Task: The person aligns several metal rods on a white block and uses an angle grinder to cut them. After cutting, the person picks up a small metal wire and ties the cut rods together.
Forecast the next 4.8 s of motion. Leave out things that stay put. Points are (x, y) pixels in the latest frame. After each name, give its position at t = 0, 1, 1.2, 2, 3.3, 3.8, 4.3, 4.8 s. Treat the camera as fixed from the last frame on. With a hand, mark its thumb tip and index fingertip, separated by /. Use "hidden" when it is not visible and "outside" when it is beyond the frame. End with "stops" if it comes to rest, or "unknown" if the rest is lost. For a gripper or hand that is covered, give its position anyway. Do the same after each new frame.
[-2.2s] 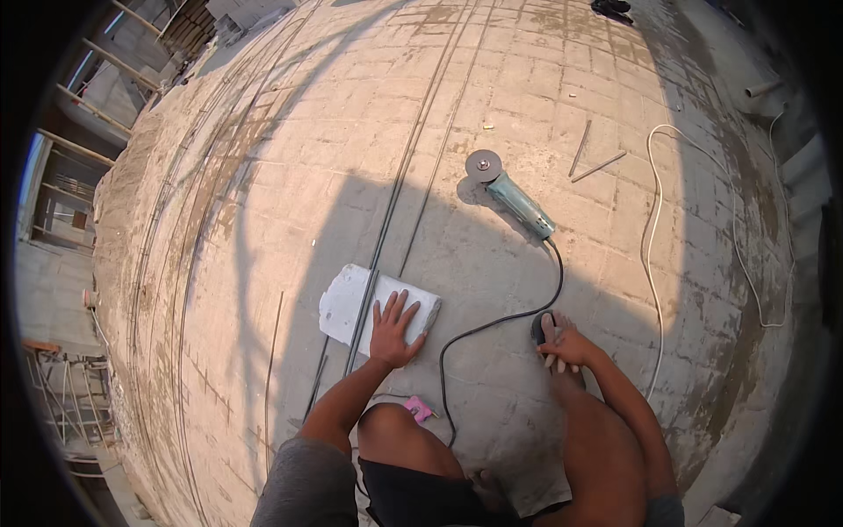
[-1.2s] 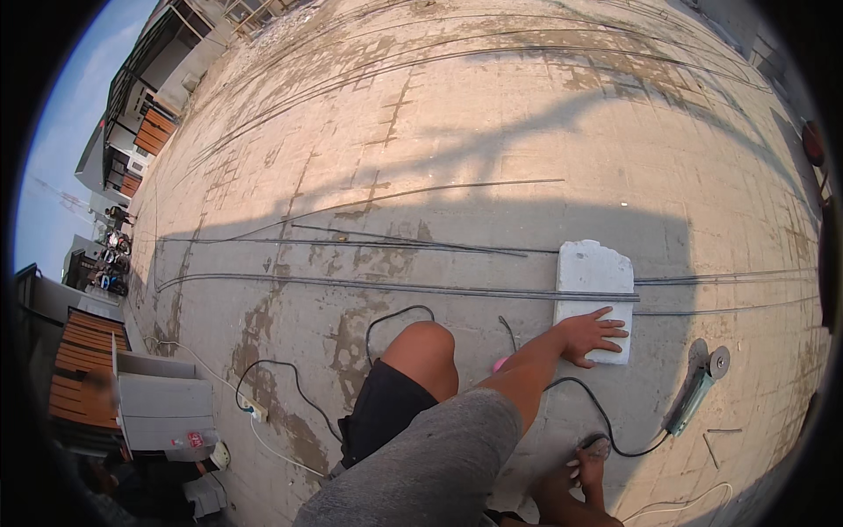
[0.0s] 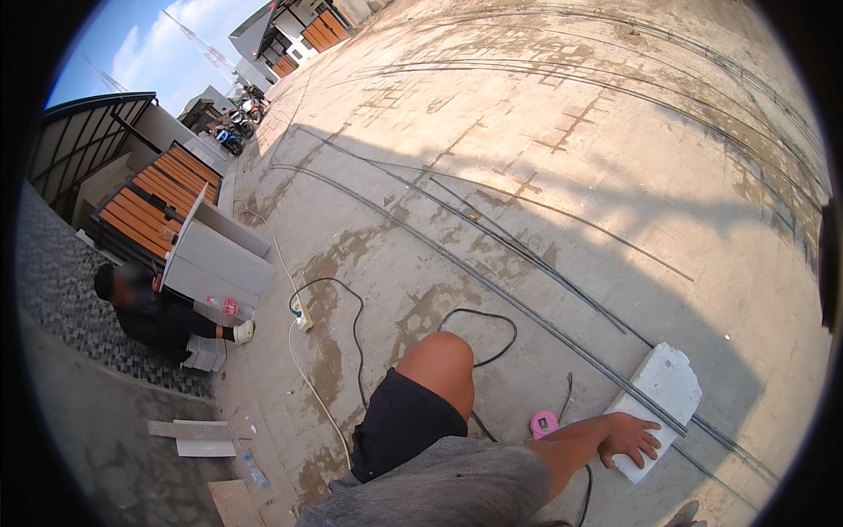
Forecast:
short steel rod: (533, 254) (533, 254) (533, 254) (533, 254) (533, 254) (530, 253) (543, 232) (552, 232)
right hand: (612, 463)/(640, 463) (610, 473)/(614, 471) (612, 470)/(616, 467) (613, 464)/(616, 461) (619, 506)/(616, 497) (612, 329)/(617, 313) (643, 293)/(646, 286) (616, 322)/(616, 318)

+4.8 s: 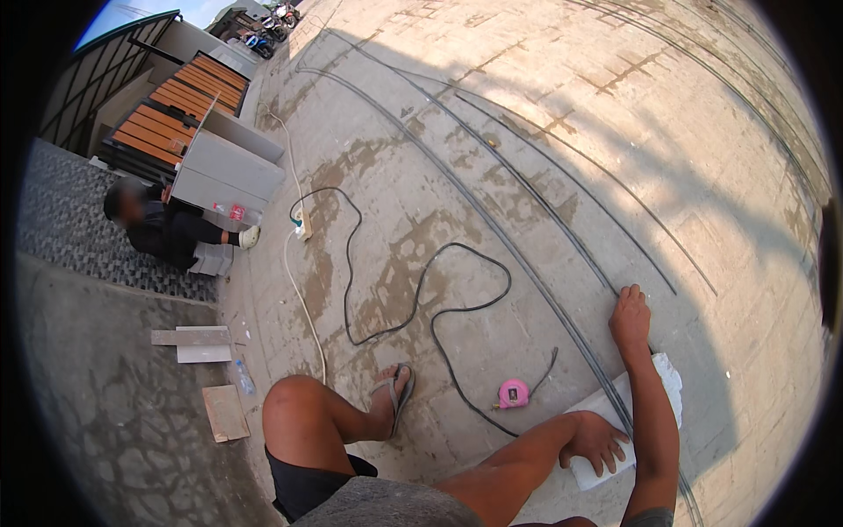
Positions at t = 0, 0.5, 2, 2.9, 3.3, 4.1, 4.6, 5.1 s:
pair of long steel rods: (511, 165) (511, 165) (511, 165) (511, 165) (511, 165) (495, 147) (554, 180) (551, 174)
left hand: (563, 464)/(598, 475) (563, 463)/(596, 475) (554, 460)/(589, 466) (565, 454)/(600, 467) (597, 430)/(612, 418) (617, 306)/(623, 294) (644, 282)/(643, 270) (640, 282)/(643, 274)
right hand: (623, 304)/(624, 300) (625, 309)/(624, 306) (623, 314)/(622, 316) (627, 466)/(635, 464) (629, 460)/(637, 457) (659, 363)/(679, 359) (637, 370)/(663, 369) (638, 369)/(663, 369)

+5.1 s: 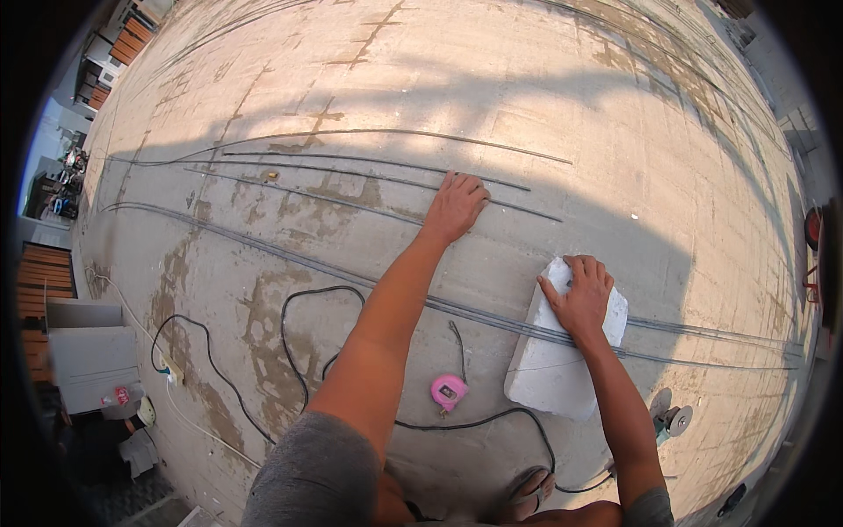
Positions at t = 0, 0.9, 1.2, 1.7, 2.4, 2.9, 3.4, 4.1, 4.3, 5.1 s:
pair of long steel rods: (342, 170) (321, 156) (348, 177) (317, 226) (347, 293) (360, 291) (362, 290) (359, 280) (344, 284) (362, 344)
left hand: (486, 205)/(485, 196) (507, 197)/(494, 186) (511, 220)/(478, 208) (478, 293)/(439, 281) (527, 387)/(481, 369) (535, 378)/(515, 372) (536, 378)/(520, 372) (503, 365)/(489, 366) (487, 362)/(474, 364) (687, 434)/(669, 430)
right hand: (545, 280)/(569, 261) (549, 279)/(571, 260) (597, 259)/(595, 257) (579, 372)/(572, 366) (553, 392)/(532, 371) (567, 383)/(539, 370) (576, 382)/(547, 371) (536, 359)/(508, 354) (521, 365)/(494, 349) (493, 415)/(518, 393)

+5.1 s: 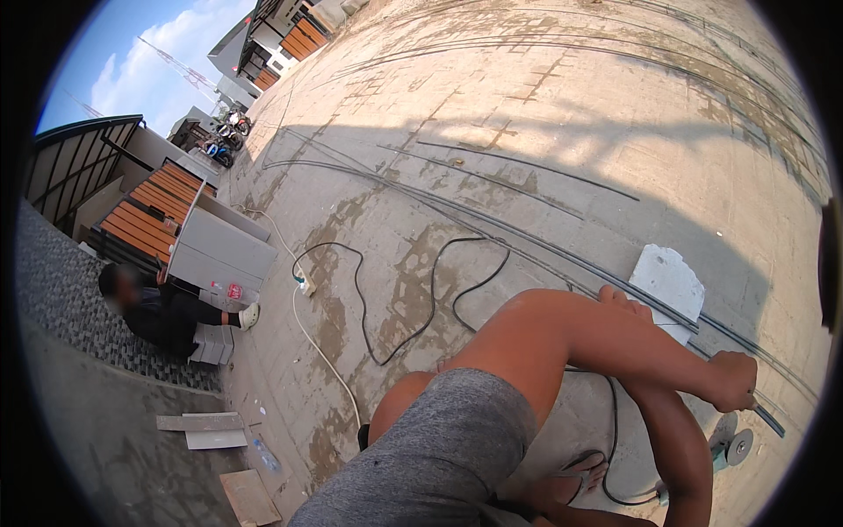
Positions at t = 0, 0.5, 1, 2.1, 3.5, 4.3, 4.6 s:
pair of long steel rods: (507, 244) (518, 236) (534, 255) (716, 358) (720, 369) (738, 372) (734, 331)
left hand: (746, 406)/(729, 402) (637, 301)/(629, 279) (533, 272)/(522, 251) (634, 333)/(626, 312) (531, 272)/(513, 260) (632, 318)/(622, 298) (539, 228)/(522, 217)
right hand: (584, 314)/(605, 307) (704, 354)/(718, 356) unknown

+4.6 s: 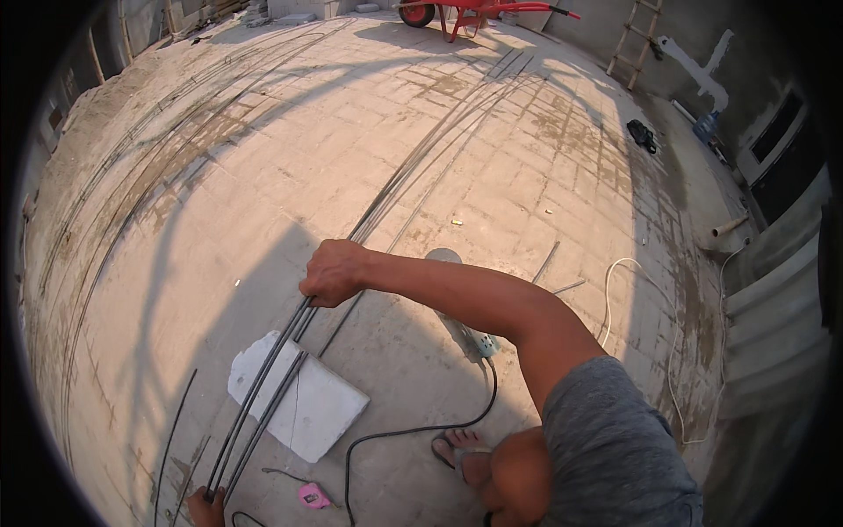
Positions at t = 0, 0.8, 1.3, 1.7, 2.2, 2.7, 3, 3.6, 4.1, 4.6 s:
pair of long steel rods: (316, 292) (352, 297) (365, 289) (365, 287) (364, 285) (342, 263) (363, 283) stops
left hand: (218, 485)/(209, 497) (262, 467)/(257, 486) (271, 467)/(269, 473) (270, 462)/(263, 475) (269, 448)/(263, 475) (260, 434)/(257, 464) (282, 439)/(278, 467) (283, 440)/(278, 467) (291, 441)/(287, 467) (289, 441)/(287, 467)
right hand: (314, 304)/(327, 291) (364, 279)/(373, 269) (374, 271)/(388, 262) (380, 244)/(400, 246) (376, 241)/(396, 240) (364, 217)/(380, 217) (377, 236)/(391, 234) (382, 232)/(396, 231) (391, 237)/(403, 237) (395, 235)/(400, 233)

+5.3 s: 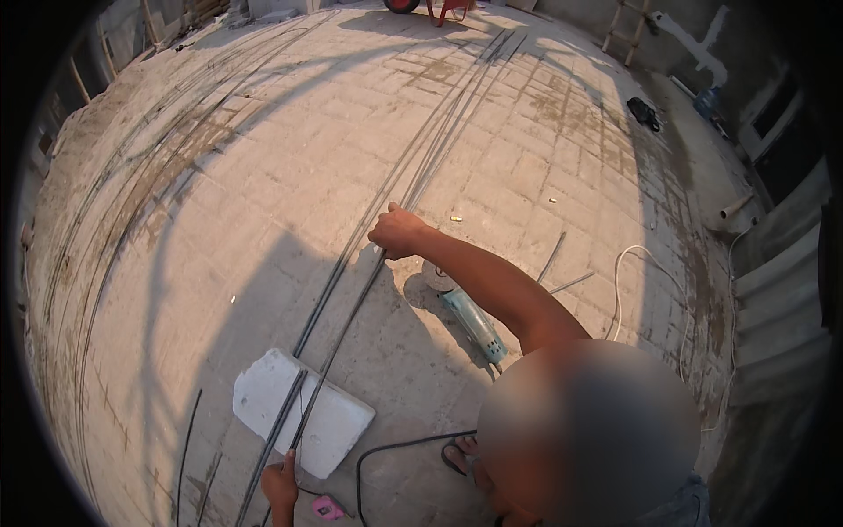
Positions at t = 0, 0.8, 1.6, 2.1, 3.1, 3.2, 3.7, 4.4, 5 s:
teal angle grinder: (468, 318) (468, 318) (468, 318) (468, 318) (468, 318) (468, 318) (468, 318) (444, 328) (372, 371)
pair of long steel rods: (364, 292) (337, 266) (347, 252) (345, 261) (285, 374) (283, 383) (272, 393) stops
left hand: (290, 452)/(288, 476) (274, 380)/(271, 415) (293, 348)/(285, 383) (305, 345)/(298, 375) (287, 409)/(276, 400) (288, 409)/(276, 399) (234, 424)/(261, 385) (333, 440)/(313, 419) (409, 417)/(394, 397)
right hand: (393, 256)/(388, 244) (307, 349)/(304, 336) (316, 322)/(320, 306) (327, 322)/(331, 305) (327, 307)/(312, 290) (327, 328)/(310, 303) (274, 457)/(244, 432) (443, 309)/(460, 288) (395, 347)/(400, 316)

